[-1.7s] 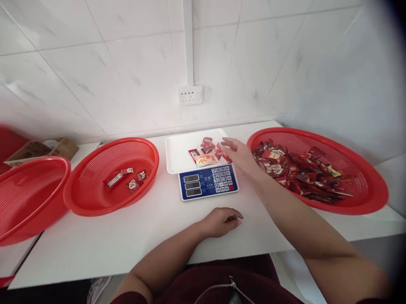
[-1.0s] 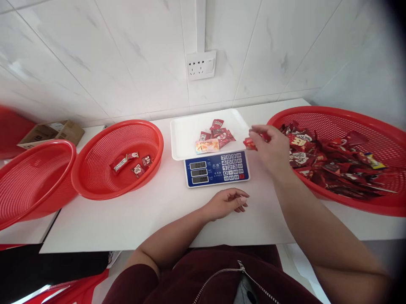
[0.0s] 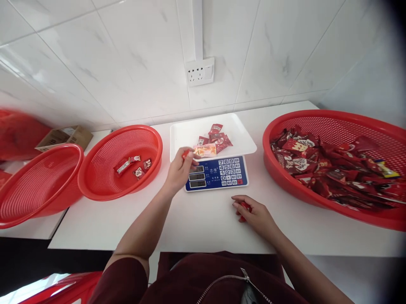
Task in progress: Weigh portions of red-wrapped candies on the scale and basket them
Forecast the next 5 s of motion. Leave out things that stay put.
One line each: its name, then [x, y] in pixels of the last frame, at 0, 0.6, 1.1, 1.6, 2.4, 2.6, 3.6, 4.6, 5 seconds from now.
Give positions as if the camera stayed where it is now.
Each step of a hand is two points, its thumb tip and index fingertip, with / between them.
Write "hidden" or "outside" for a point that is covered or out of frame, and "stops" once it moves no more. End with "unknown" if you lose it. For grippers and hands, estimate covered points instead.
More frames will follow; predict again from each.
small red candy with yellow print: [186, 155] [151, 163] [115, 171] stops
orange and white snack packet: [206, 151] [206, 151] [206, 151] [206, 151] [206, 151] [206, 151] [206, 151] [197, 149] [192, 141]
red candy packet with white label: [244, 209] [243, 210] [244, 208] [226, 208] [197, 147] hidden hidden hidden [195, 148]
red plastic basket: [38, 184] [38, 184] [38, 184] [38, 184] [38, 184] [38, 184] [93, 166] [112, 165] [112, 165]
left hand: [194, 152]/[196, 152] [227, 148]/[223, 133] [216, 176]/[218, 169] [230, 221]/[228, 204] [201, 152]/[200, 142] [196, 154]/[189, 138] [123, 175]/[109, 167] [206, 156]/[197, 128] [200, 144]/[193, 130]
right hand: [234, 204]/[231, 200] [235, 205]/[231, 201] [238, 206]/[234, 197] [228, 205]/[225, 188] [228, 211]/[223, 189] [227, 211]/[222, 191] [218, 215]/[214, 201] [220, 215]/[213, 200] [218, 216]/[211, 203]

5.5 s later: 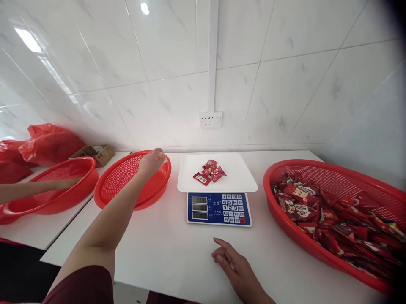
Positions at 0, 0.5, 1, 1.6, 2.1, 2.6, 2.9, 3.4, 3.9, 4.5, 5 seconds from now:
orange and white snack packet: [163, 159] [144, 180] stops
bunch of dark red candy packets: [214, 171] [216, 173] [208, 161] [178, 170] [155, 177] stops
red packet with white flower pattern: hidden hidden hidden hidden hidden hidden hidden hidden hidden [204, 188] [183, 175]
left hand: [166, 156]/[163, 152] [222, 187]/[223, 168] [207, 164]/[211, 160] [176, 173]/[179, 165] [195, 175]/[202, 170] [172, 174]/[163, 154] [190, 170]/[195, 158] [203, 181]/[211, 179] [197, 178]/[203, 176] [211, 187]/[215, 182] [179, 168]/[184, 167]
right hand: [217, 254]/[211, 240] [217, 254]/[211, 242] [216, 255]/[210, 246] [216, 256]/[210, 247] [216, 256]/[211, 247] [246, 246]/[237, 232] [301, 206]/[303, 189] [299, 208]/[289, 192] [328, 195]/[324, 179] [215, 197]/[208, 180] [210, 172]/[211, 166]

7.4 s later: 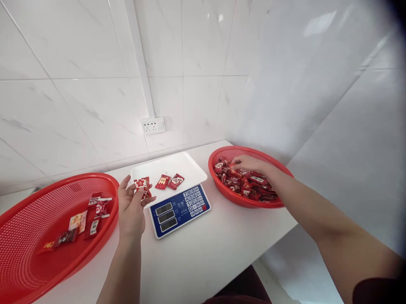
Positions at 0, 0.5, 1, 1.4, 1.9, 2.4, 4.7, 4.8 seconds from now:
red packet with white flower pattern: [141, 186] [142, 185] [142, 186] [142, 185] [143, 186] [134, 188] [167, 189] [167, 189]
small orange-red candy packet: hidden hidden hidden [249, 175] [246, 171] [188, 172] [170, 177] [170, 177]
bright red packet with gold print: hidden hidden hidden hidden hidden hidden [233, 232] [248, 208]
left hand: [144, 186]/[130, 175] [145, 186]/[132, 176] [145, 186]/[132, 175] [146, 186]/[133, 175] [145, 186]/[132, 175] [134, 189]/[119, 177] outside/[247, 303] [217, 275]/[223, 277]
right hand: [232, 169]/[234, 171] [244, 158]/[239, 155] [238, 169]/[239, 172] [243, 175]/[245, 177] [241, 165]/[242, 166] [185, 168]/[186, 167] [225, 215]/[219, 213] [239, 198]/[234, 195]

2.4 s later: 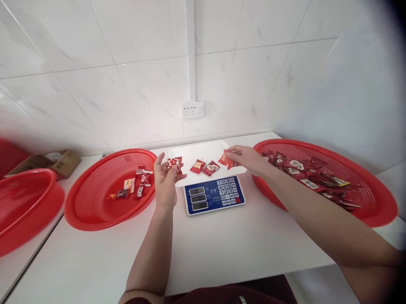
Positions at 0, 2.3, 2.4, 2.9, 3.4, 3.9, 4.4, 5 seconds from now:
red packet with white flower pattern: [174, 165] [201, 172] stops
small orange-red candy packet: [226, 159] [205, 161] stops
bright red packet with gold print: hidden [275, 231] [303, 212] hidden hidden hidden hidden hidden
handful of red candy packets: hidden hidden hidden hidden hidden [286, 158] [259, 191] [237, 206]
red and black candy packet: hidden hidden hidden hidden hidden hidden [239, 176] [228, 187]
left hand: [177, 164]/[164, 152] outside [279, 266]/[281, 270] [195, 188]/[198, 197] [183, 182]/[183, 186] [183, 180]/[184, 184] [227, 187]/[241, 185] [228, 191]/[241, 195]
right hand: [225, 154]/[225, 154] [269, 211]/[259, 207] [292, 197]/[282, 193] [257, 164]/[255, 157] unknown

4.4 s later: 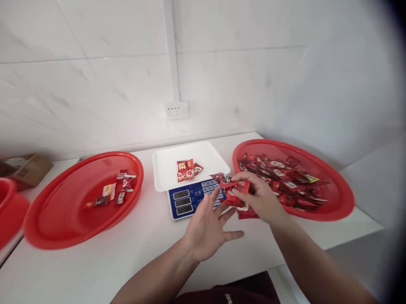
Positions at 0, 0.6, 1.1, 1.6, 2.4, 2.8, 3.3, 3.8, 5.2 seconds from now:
handful of red candy packets: [237, 194] [218, 210] [225, 218] [231, 226] [233, 232] [228, 221] [220, 214] stops
red and black candy packet: [220, 179] [211, 190] [220, 198] [223, 183] [204, 172] stops
dark maroon candy packet: hidden hidden hidden [239, 226] [241, 230] [239, 217] [239, 212] [256, 177] hidden
left hand: [207, 192]/[221, 190] [209, 195]/[221, 199] [215, 201]/[230, 208] [223, 205]/[236, 214] [233, 217]/[239, 219] [226, 210]/[229, 206] [220, 203]/[224, 200] [224, 206]/[225, 203] [223, 205]/[224, 202]
right hand: [232, 187]/[232, 180] [212, 216]/[210, 201] [230, 210]/[223, 192] [220, 177]/[219, 176] [246, 215]/[235, 206] [240, 212]/[232, 200] [232, 221]/[225, 194] [262, 185]/[248, 178] [261, 179]/[250, 175]

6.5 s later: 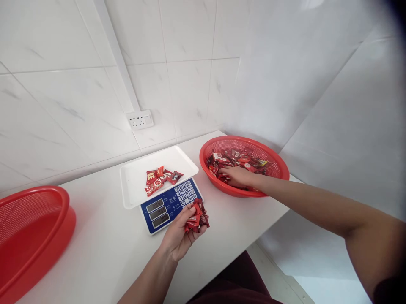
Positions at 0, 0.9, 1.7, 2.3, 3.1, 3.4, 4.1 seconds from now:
handful of red candy packets: [197, 217] [194, 217] [194, 216] [193, 216] [197, 223] [199, 228] [196, 239]
small bright red candy: hidden hidden hidden hidden [179, 163] [194, 193] hidden
left hand: [195, 207]/[197, 204] [193, 207]/[194, 203] [192, 206]/[194, 202] [191, 205]/[192, 203] [193, 213]/[196, 208] [197, 217]/[201, 212] [198, 247]/[201, 234]
right hand: [227, 181]/[219, 174] [238, 151]/[238, 150] [222, 164]/[218, 158] [221, 161]/[218, 158] [167, 169]/[168, 165] [191, 189]/[189, 184] [190, 224]/[180, 230]

